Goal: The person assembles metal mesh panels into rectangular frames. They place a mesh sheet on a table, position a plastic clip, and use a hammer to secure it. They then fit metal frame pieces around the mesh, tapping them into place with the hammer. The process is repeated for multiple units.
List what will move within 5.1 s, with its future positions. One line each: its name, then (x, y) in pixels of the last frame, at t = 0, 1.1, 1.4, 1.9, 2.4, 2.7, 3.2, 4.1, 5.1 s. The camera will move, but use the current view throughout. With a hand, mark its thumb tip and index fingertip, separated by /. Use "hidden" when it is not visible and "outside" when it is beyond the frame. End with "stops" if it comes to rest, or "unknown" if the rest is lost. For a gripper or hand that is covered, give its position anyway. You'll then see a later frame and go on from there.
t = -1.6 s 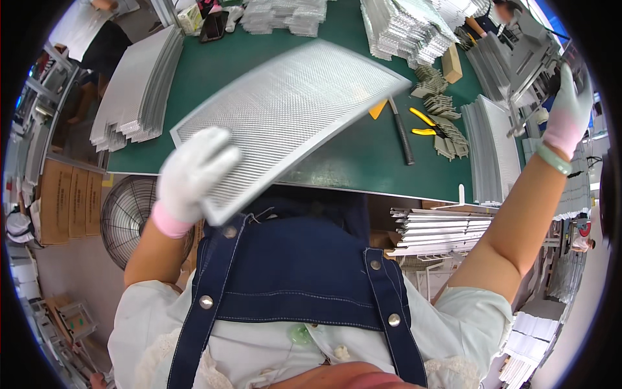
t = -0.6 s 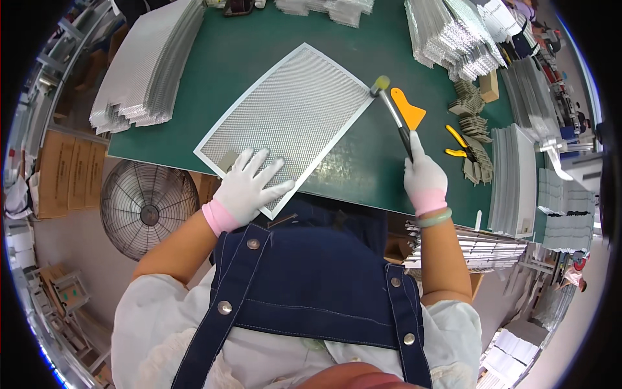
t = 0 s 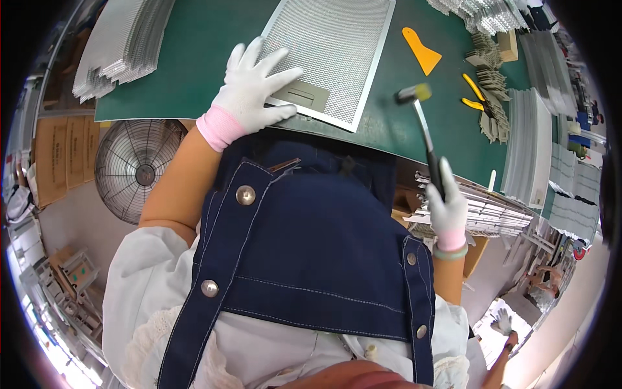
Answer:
framed metal mesh panel: (328, 47) (343, 37) (344, 37) (486, 104) (542, 148) (579, 177) (544, 155) (561, 149) (435, 87)
framed metal mesh panel: (540, 148) (540, 148) (540, 148) (540, 148) (540, 148) (540, 148) (547, 148) (559, 148) (422, 80)
black-handled hammer: (426, 136) (428, 100) (428, 110) (428, 110) (428, 110) (428, 110) (428, 110) (428, 110) hidden
left hand: (292, 105)/(301, 67) (292, 72)/(270, 42) (277, 59)/(293, 64) (368, 178)/(385, 144) (351, 141)/(366, 117) (350, 142)/(366, 117) (348, 141)/(367, 117) (349, 138)/(363, 115) (398, 140)/(407, 120)
right hand: (431, 185)/(442, 157) (423, 142)/(435, 125) (400, 126)/(408, 111) (523, 198)/(521, 185) (550, 205)/(547, 199) (554, 225)/(553, 216) (549, 205)/(548, 204) (555, 185)/(558, 187) (485, 170)/(476, 158)

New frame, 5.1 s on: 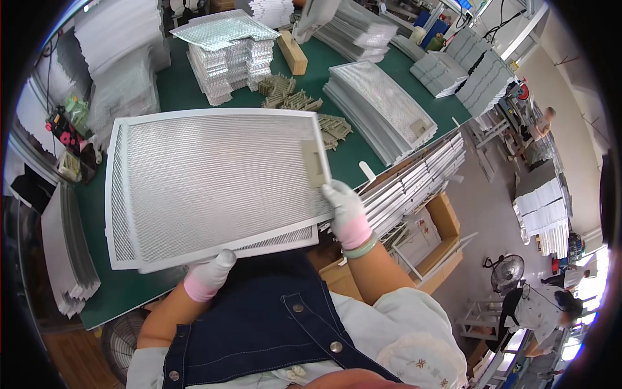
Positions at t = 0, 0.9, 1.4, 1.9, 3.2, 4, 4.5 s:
framed metal mesh panel: (225, 185) (168, 193) (182, 186) (185, 182) (213, 149) (133, 216) (125, 218)
framed metal mesh panel: (212, 193) hidden hidden (185, 185) hidden (134, 213) (128, 213)
black-handled hammer: hidden hidden hidden hidden hidden (249, 193) (205, 102)
left hand: (226, 244)/(225, 225) (187, 255)/(183, 223) (169, 252)/(167, 225) (160, 253)/(166, 260) (186, 227)/(148, 199) (97, 268)/(93, 231) (97, 253)/(91, 225)
right hand: (325, 185)/(319, 181) (342, 134)/(340, 120) (261, 189)/(255, 189) (256, 193)/(247, 193) (271, 202)/(264, 195) (241, 186)/(250, 178) (196, 109)/(181, 90)

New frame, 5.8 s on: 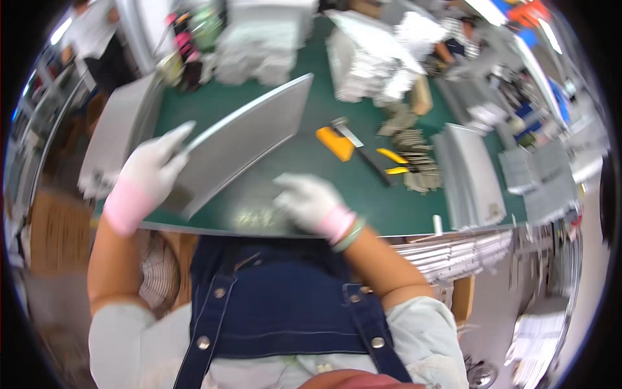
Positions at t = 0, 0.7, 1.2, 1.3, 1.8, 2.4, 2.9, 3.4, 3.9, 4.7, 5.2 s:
framed metal mesh panel: (243, 141) (332, 151) (332, 143) (331, 147) (363, 173) (483, 165) (479, 170) stops
left hand: (180, 155)/(190, 124) (267, 164)/(272, 150) (306, 172)/(317, 162) (306, 174)/(318, 165) (314, 212)/(312, 185) unknown
right hand: (281, 202)/(282, 178) (388, 218)/(380, 189) (350, 234)/(337, 216) (349, 235)/(336, 220) (434, 230)/(425, 214) (510, 204)/(505, 203) (469, 165)/(485, 162) (458, 147)/(470, 150) (323, 208)/(330, 186) (325, 202)/(331, 185) (325, 202)/(330, 185)

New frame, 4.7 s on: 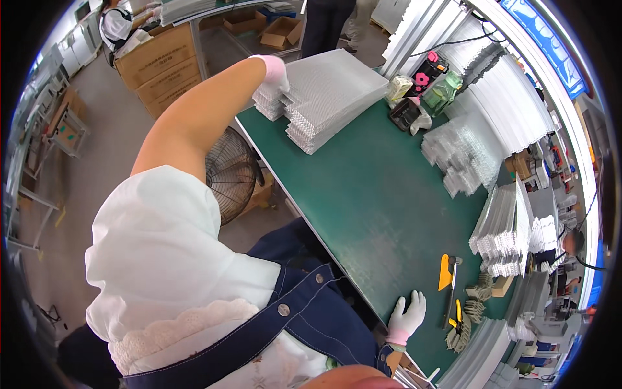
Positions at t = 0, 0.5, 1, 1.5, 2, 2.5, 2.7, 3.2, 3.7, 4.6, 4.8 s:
fine notched mesh sheet: (326, 86) (323, 79) (397, 234) (386, 248) stops
corrugated notched mesh sheet: hidden hidden hidden (521, 218) (531, 149) (425, 236) (400, 251) (389, 250) (388, 248) (388, 237) (384, 242)
left hand: (284, 91)/(275, 75) (283, 64)/(277, 53) (358, 264)/(354, 234) (456, 134)/(459, 127) (455, 132)/(450, 128) (410, 222)/(406, 199) (383, 241)/(382, 218) (372, 237)/(369, 217) (371, 235)/(371, 215) (360, 248)/(383, 221) (359, 253)/(382, 224)
right hand: (402, 301)/(416, 293) (402, 300)/(415, 294) (400, 288)/(417, 276) (498, 188)/(500, 191) (536, 184)/(539, 184) (430, 277)/(434, 279) (393, 293)/(403, 298) (386, 289)/(397, 299) (386, 287)/(396, 299) (377, 286)/(405, 274) (418, 284)/(433, 281)

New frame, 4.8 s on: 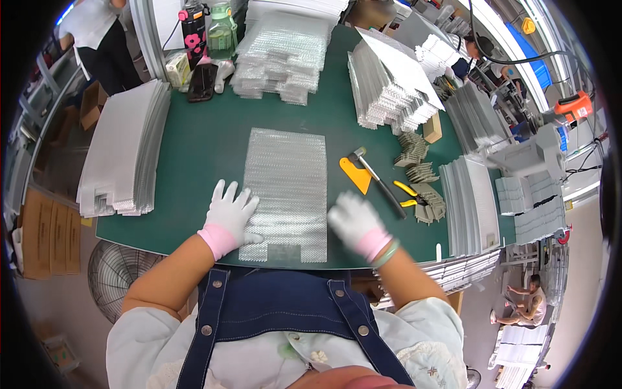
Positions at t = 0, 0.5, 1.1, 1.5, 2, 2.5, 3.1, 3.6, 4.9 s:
coarse notched mesh sheet: (400, 66) (413, 41) (321, 182) (289, 203) (284, 202) (285, 205) (283, 210) (289, 200) (286, 222)
left hand: (259, 238)/(254, 196) (257, 239)/(247, 199) (286, 193)/(289, 171) (263, 221)/(233, 197) (265, 223)/(237, 205) (264, 221)/(238, 210) (261, 233)/(233, 208) (267, 268)/(263, 250) (256, 254)/(262, 260)
right hand: (334, 213)/(346, 196) (442, 57)/(442, 49) (367, 214)/(389, 175) (311, 233)/(334, 212) (309, 233)/(333, 212) (311, 234)/(334, 212) (311, 240)/(332, 219) (329, 240)/(331, 236) (419, 201)/(435, 195)

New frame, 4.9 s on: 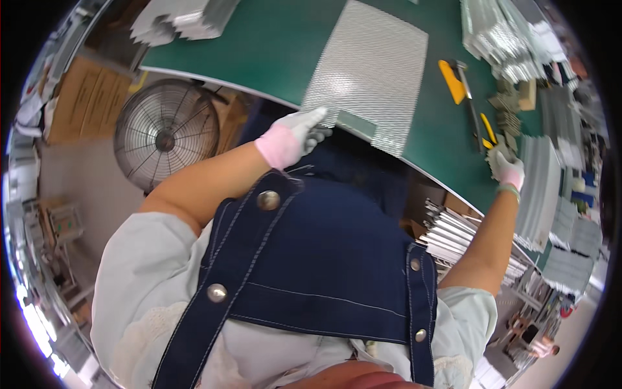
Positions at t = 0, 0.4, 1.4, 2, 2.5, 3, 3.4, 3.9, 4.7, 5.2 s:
coarse notched mesh sheet: (369, 78) (359, 78) (367, 66) (365, 69) (363, 68) (362, 74) (358, 78) (356, 77) (368, 73) (366, 78)
gray-green plastic clip: (500, 158) (495, 143) (349, 174) (337, 147) (339, 147) (342, 146) (345, 144) (343, 140) (351, 141) (357, 138)
left hand: (319, 109)/(323, 123) (325, 114)/(325, 125) (315, 117)/(319, 123) (314, 119)/(322, 121) (315, 119)/(322, 122) (317, 120)/(329, 125) (321, 120)/(325, 121) (330, 133)/(327, 142) (337, 111)/(339, 95) (359, 119)/(381, 95)
right hand: (496, 149)/(510, 154) (488, 154)/(488, 148) (351, 167)/(340, 157) (349, 150)/(341, 146) (351, 150)/(342, 148) (356, 150)/(346, 148) (357, 150)/(352, 143) (366, 142)/(353, 142) (353, 162)/(339, 168) (361, 136)/(344, 145)

